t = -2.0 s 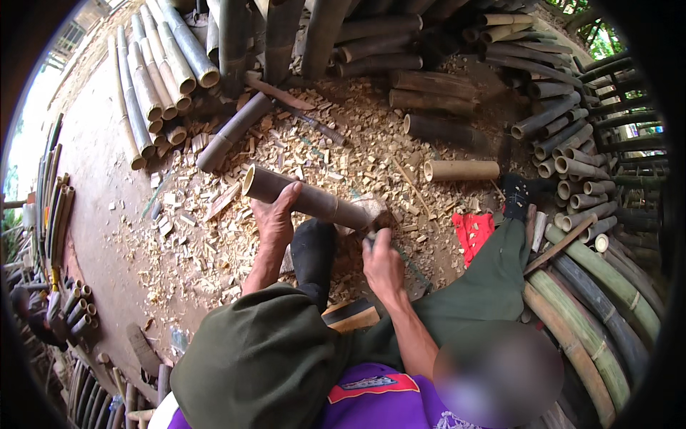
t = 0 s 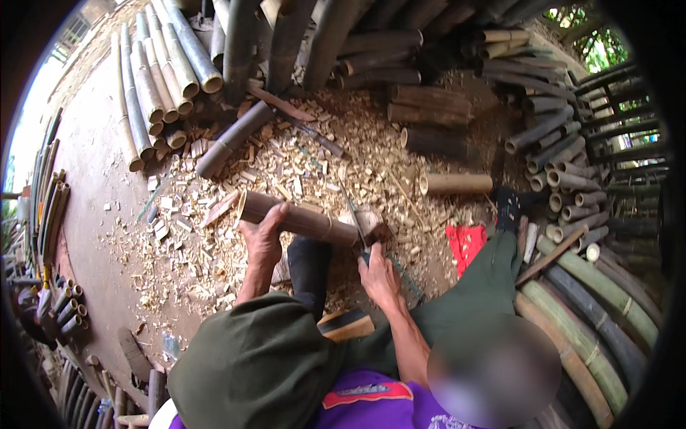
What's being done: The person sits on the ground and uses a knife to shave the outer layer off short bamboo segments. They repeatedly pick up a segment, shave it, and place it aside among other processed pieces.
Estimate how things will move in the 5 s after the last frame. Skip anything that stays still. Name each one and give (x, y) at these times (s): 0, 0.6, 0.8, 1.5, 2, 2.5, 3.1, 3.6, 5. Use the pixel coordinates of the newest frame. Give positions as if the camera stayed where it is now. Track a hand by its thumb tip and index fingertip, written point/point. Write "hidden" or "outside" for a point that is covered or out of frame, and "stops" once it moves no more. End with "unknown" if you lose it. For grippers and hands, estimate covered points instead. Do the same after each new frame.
long knife with black handle: (357, 226) (385, 221) (360, 227) (366, 228) (357, 217) (372, 208) (363, 225) (360, 219) (379, 221)
short dark bamboo segment: (298, 219) (305, 214) (300, 218) (304, 214) (298, 218) (302, 213) (301, 218) (300, 228) (329, 228)
left hand: (283, 206)/(272, 196) (290, 197)/(280, 194) (285, 202)/(273, 197) (289, 208)/(280, 194) (287, 208)/(276, 197) (284, 202)/(274, 194) (284, 216)/(273, 198) (286, 232)/(272, 205) (288, 229)/(296, 186)

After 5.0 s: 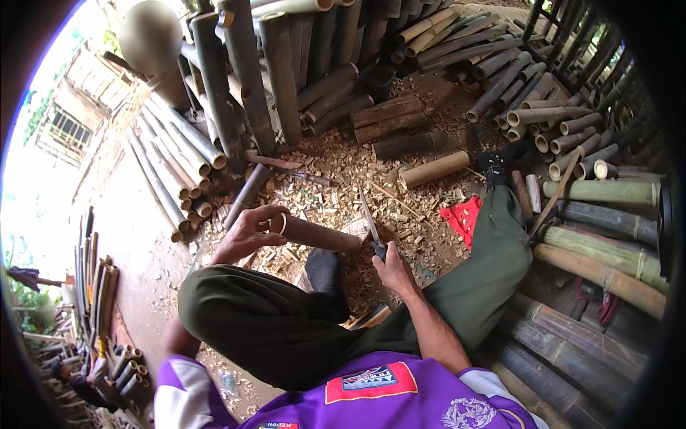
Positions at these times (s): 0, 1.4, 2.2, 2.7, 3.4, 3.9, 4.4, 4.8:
long knife with black handle: (372, 225) (376, 248) (412, 222) (398, 216) (367, 227) (358, 223) (353, 215) (359, 219)
short dark bamboo segment: (315, 234) (325, 263) (337, 241) (345, 155) (315, 233) stops
left hand: (283, 240)/(284, 211) (332, 276)/(305, 255) (310, 285)/(327, 279) (356, 129)/(345, 127) (295, 219)/(292, 221) stops
right hand: (372, 256)/(386, 248) (379, 264)/(389, 258) (400, 244)/(401, 250) (387, 243)/(391, 247) (374, 260)/(385, 254) (368, 250)/(378, 245) (361, 250)/(371, 244) (362, 251)/(373, 245)

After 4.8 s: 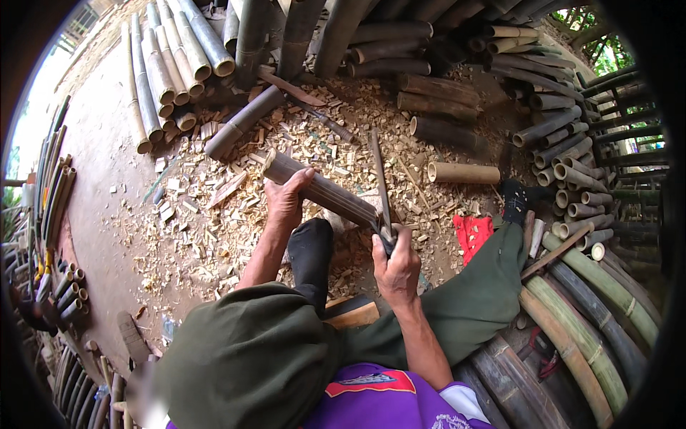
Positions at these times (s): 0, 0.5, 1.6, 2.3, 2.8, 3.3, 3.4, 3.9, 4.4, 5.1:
long knife with black handle: (383, 198) (374, 199) (379, 216) (383, 197) (372, 199) (374, 200) (376, 190) (385, 208) (376, 208) (388, 209)
short dark bamboo segment: (320, 190) (320, 187) (318, 200) (310, 201) (313, 198) (310, 198) (306, 199) (315, 204) (320, 205) (320, 218)
left hand: (307, 172)/(303, 167) (310, 179)/(295, 161) (302, 195)/(293, 180) (295, 195)/(284, 181) (299, 179)/(293, 177) (290, 181)/(286, 179) (289, 184)/(282, 180) (297, 197)/(282, 180) (304, 192)/(292, 181) (296, 206)/(278, 186)

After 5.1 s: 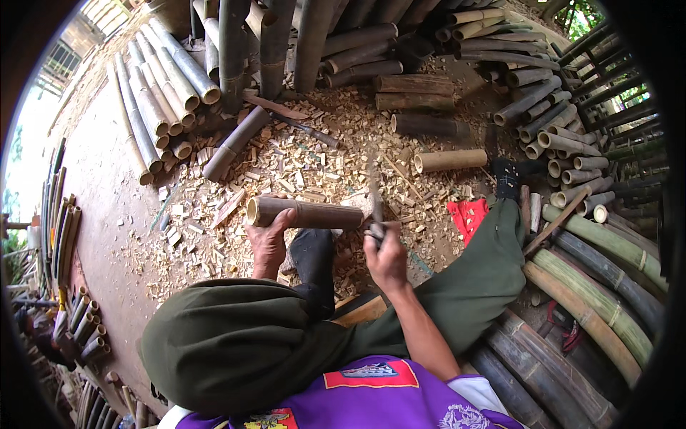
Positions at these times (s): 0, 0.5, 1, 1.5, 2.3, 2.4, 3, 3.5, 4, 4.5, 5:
long knife with black handle: (376, 204) (366, 215) (361, 217) (367, 212) (372, 221) (372, 221) (372, 221) (373, 221) (366, 222) (373, 215) (363, 201)
short dark bamboo segment: (305, 214) (312, 221) (309, 225) (327, 237) (419, 103) (452, 71) (453, 56) (442, 61) stops
short dark bamboo segment: (236, 144) (236, 144) (236, 144) (236, 144) (236, 144) (236, 144) (236, 144) (236, 144) (231, 141) (283, 147) (321, 188)
left hand: (289, 213)/(271, 198) (294, 224)/(276, 202) (291, 220)/(275, 204) (305, 201)/(299, 188) (333, 241)/(325, 230) (335, 243)/(327, 233) (333, 248)/(329, 240) (335, 248)/(330, 237) (242, 151)/(229, 134) (284, 153)/(285, 149) (328, 174)/(323, 175)
right hand: (365, 235)/(379, 231) (367, 240)/(380, 237) (360, 243)/(373, 240) (369, 235)/(391, 209) (428, 112)/(411, 121) (453, 74)/(445, 81) (450, 72)/(450, 73) (380, 258)/(389, 244) (376, 250)/(384, 238) (375, 238)/(391, 219) (359, 223)/(372, 202)

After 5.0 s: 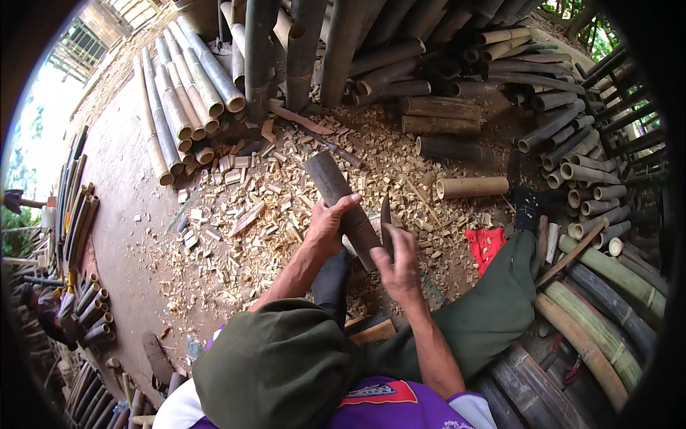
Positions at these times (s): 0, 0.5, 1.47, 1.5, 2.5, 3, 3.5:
long knife with black handle: (386, 228) (396, 241) (387, 235) (388, 235) (397, 231) (390, 236) (381, 223)
short dark bamboo segment: (345, 209) (330, 211) (332, 223) (331, 223) (332, 223) (332, 220) (324, 225)
left hand: (354, 196)/(348, 196) (315, 195)/(309, 192) (314, 201)/(302, 201) (314, 199)/(302, 198) (318, 212)/(309, 204) (314, 204)/(306, 203) (304, 206)/(296, 203)
right hand: (379, 248)/(395, 228) (384, 271)/(394, 262) (388, 265)/(401, 261) (388, 263)/(400, 261) (387, 262)/(401, 255) (388, 257)/(401, 254) (383, 261)/(397, 256)

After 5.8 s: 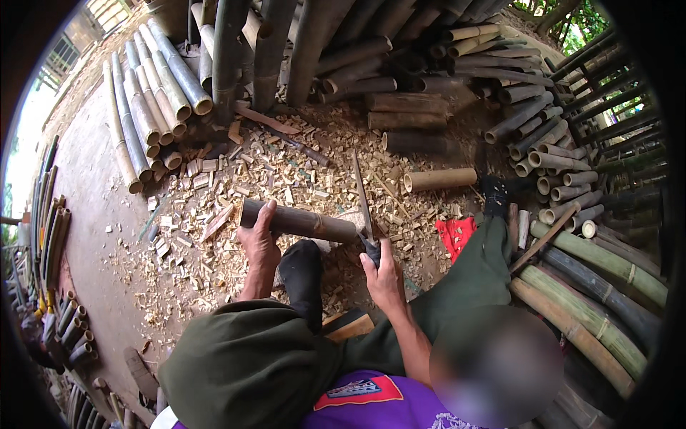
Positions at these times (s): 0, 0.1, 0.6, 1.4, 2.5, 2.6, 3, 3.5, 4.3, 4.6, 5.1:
long knife with black handle: (364, 210) (365, 214) (361, 229) (357, 233) (357, 201) (366, 227) (363, 220) (372, 200) (361, 210) (349, 228) (376, 220)
short dark bamboo segment: (299, 222) (300, 222) (302, 217) (300, 221) (292, 224) (300, 224) (297, 227) (294, 220) (291, 228) (292, 225) (301, 200)
left hand: (269, 205)/(261, 204) (270, 203)/(262, 203) (274, 196)/(266, 196) (276, 211)/(272, 205) (268, 211)/(262, 208) (273, 211)/(266, 208) (272, 218)/(262, 218) (270, 211)/(258, 205) (264, 223)/(257, 208) (265, 222)/(256, 208) (281, 205)/(248, 181)
right hand: (363, 255)/(376, 246) (365, 257)/(377, 250) (363, 254)/(376, 247) (360, 252)/(374, 246) (356, 250)/(371, 241) (359, 254)/(372, 248) (355, 255)/(370, 252) (364, 245)/(377, 239) (357, 253)/(370, 246) (352, 261)/(365, 257) (366, 253)/(376, 255)

